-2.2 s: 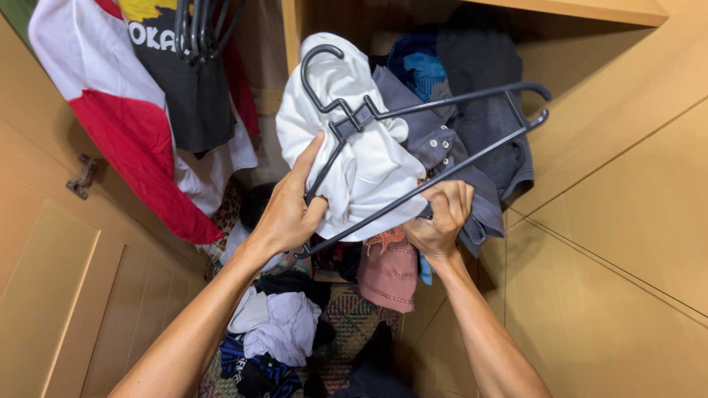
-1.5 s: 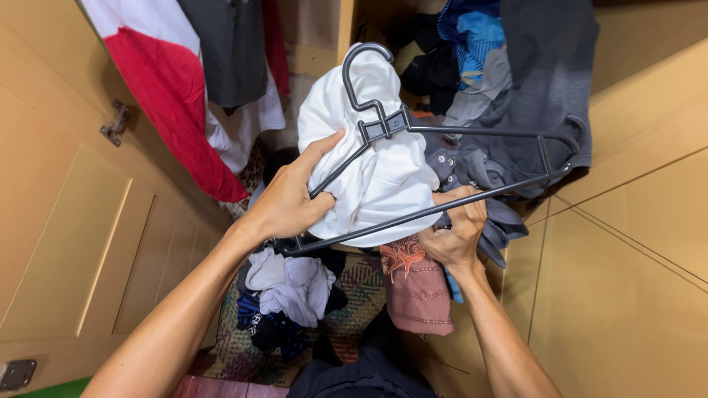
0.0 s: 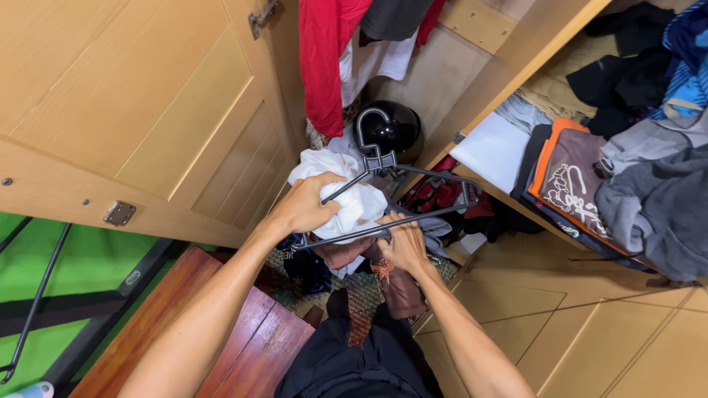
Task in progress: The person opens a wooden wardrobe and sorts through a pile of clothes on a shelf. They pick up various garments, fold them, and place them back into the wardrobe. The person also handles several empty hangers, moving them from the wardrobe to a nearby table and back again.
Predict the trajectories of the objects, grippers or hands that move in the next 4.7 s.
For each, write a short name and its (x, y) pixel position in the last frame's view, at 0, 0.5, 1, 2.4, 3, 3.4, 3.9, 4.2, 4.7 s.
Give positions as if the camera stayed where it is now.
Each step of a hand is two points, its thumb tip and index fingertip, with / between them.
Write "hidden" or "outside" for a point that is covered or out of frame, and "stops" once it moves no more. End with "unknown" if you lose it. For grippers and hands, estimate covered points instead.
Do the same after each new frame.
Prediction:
black plastic hanger: (382, 195) (360, 191) (371, 209) (214, 267) outside outside outside outside outside
white garment: (343, 199) (339, 217) (350, 230) (353, 245) stops
bunch of pink, grey and blue clothes: (389, 271) (343, 282) stops
left hand: (336, 206)/(343, 179) (324, 208)/(327, 189) (341, 220)/(347, 199) (176, 301)/(178, 306) outside outside outside outside outside
right hand: (382, 240)/(381, 222) (402, 233)/(406, 231) (396, 201)/(399, 188) (244, 236)/(245, 231) (86, 356)/(33, 343) (67, 357)/outside (103, 311)/(48, 291) (105, 303)/(50, 283) (129, 275)/(77, 251)

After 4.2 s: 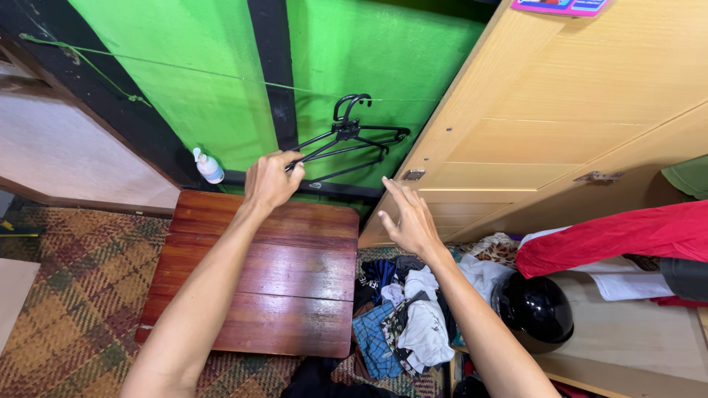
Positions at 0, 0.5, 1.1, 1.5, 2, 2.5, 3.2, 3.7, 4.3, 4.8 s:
left hand: (299, 167)/(301, 157) (304, 161)/(302, 137) (458, 209)/(466, 195) (587, 290)/(605, 273) outside outside outside outside outside outside
right hand: (382, 215)/(386, 178) (410, 220)/(417, 182) (519, 257)/(537, 227) (644, 332)/(682, 307) outside outside outside outside outside outside

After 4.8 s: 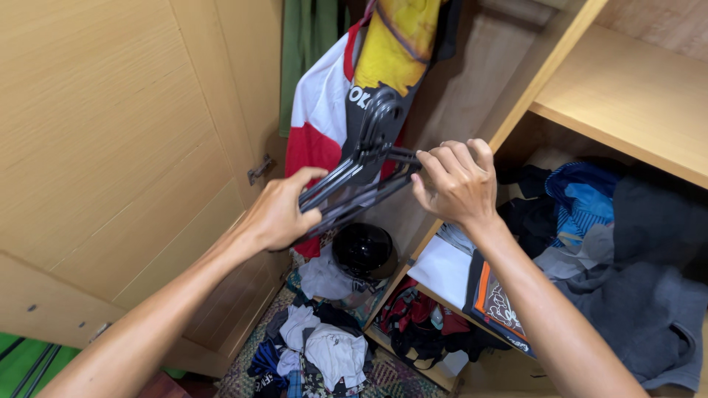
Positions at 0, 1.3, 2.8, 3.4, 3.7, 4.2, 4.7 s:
bunch of black hangers: (360, 177) outside outside outside stops
left hand: (319, 210)/(325, 173) outside (14, 391)/outside outside (86, 370)/(83, 361) (222, 274)/(222, 262) (340, 182)/(336, 155)
right hand: (415, 172)/(423, 155) outside/(80, 391) (123, 374)/(95, 345) (153, 338)/(134, 311) (180, 314)/(160, 285) (265, 265)/(256, 232) (363, 157)/(366, 125)

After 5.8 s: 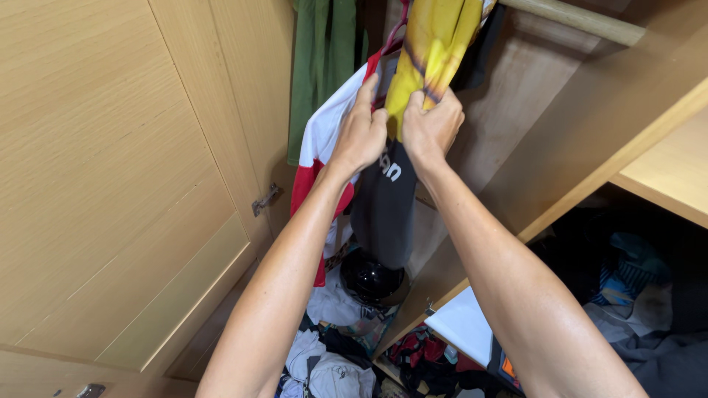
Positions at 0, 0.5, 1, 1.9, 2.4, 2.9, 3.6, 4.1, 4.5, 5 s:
yellow and black printed shirt: (412, 99) (414, 144) (430, 176) (342, 339) (330, 369) (266, 340) stops
olive green garment: (321, 61) (321, 61) (321, 61) (321, 61) (321, 61) (321, 61) (321, 61) (321, 61) (321, 61) (311, 35)
left hand: (380, 110)/(372, 72) (383, 78)/(395, 89) (423, 121)/(410, 114) (331, 300)/(332, 307) (314, 366)/(301, 363) (303, 336)/(296, 308) (298, 218)/(286, 191) (297, 113)/(275, 86) (314, 121)/(316, 116) (302, 114)/(300, 105)
right hand: (421, 91)/(425, 83) (419, 141)/(422, 142) (421, 215)/(420, 207) (366, 328)/(361, 312) (350, 367)/(352, 350) (349, 326)/(348, 306) (332, 229)/(324, 195) (325, 90)/(323, 55) (296, 3)/outside outside

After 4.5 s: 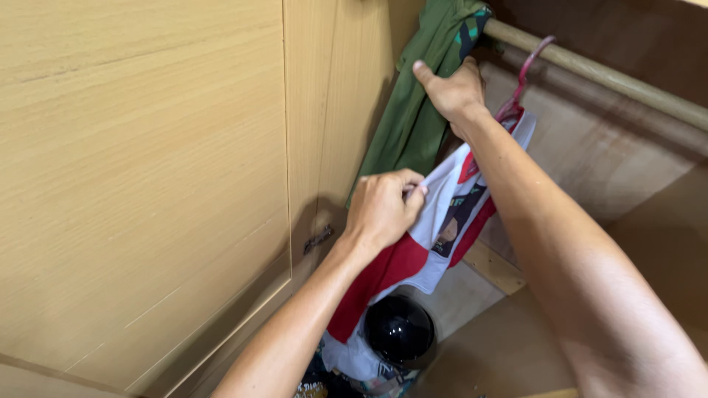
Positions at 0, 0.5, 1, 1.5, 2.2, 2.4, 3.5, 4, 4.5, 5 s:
olive green garment: (415, 105) (408, 85) (375, 123) (332, 247) (308, 341) (315, 362) outside stops
red and white shirt on pink hanger: (440, 216) (440, 216) (440, 216) (440, 216) (440, 216) (440, 216) (440, 216) (440, 216) (440, 216) (477, 223)
left hand: (424, 188)/(424, 181) (413, 179)/(408, 167) (376, 183)/(326, 127) (319, 241)/(321, 222) (295, 327)/(305, 304) (306, 348)/(315, 325) outside/(344, 393) (348, 362)/(337, 378) (438, 236)/(429, 233) (482, 163)/(463, 151)
right hand: (419, 65)/(463, 61) (427, 56)/(450, 52) (371, 111)/(382, 121) (344, 201)/(351, 212) (334, 377)/(328, 299) (328, 397)/(330, 325) outside (386, 391)/(385, 353) (439, 335)/(444, 283) (490, 322)/(498, 267)

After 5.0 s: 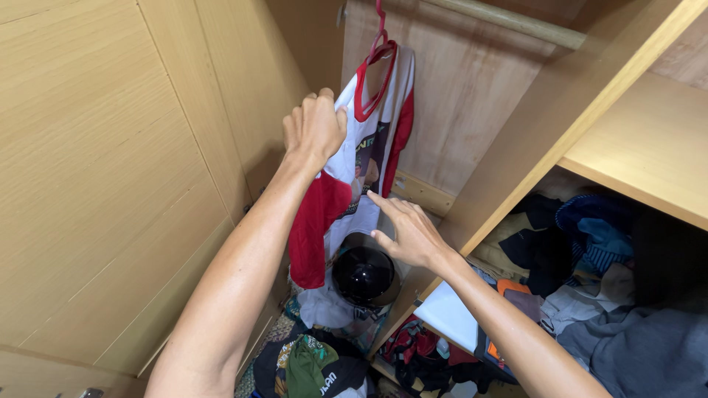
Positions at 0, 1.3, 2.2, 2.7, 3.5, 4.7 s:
red and white shirt on pink hanger: (356, 160) (288, 263) outside outside outside outside
left hand: (342, 109)/(327, 102) (212, 244)/(206, 238) outside outside outside outside
right hand: (374, 234)/(372, 190) (344, 177)/(348, 157) (111, 385)/(122, 361) outside/(48, 384) (102, 392)/(65, 378) (212, 381)/(177, 355)

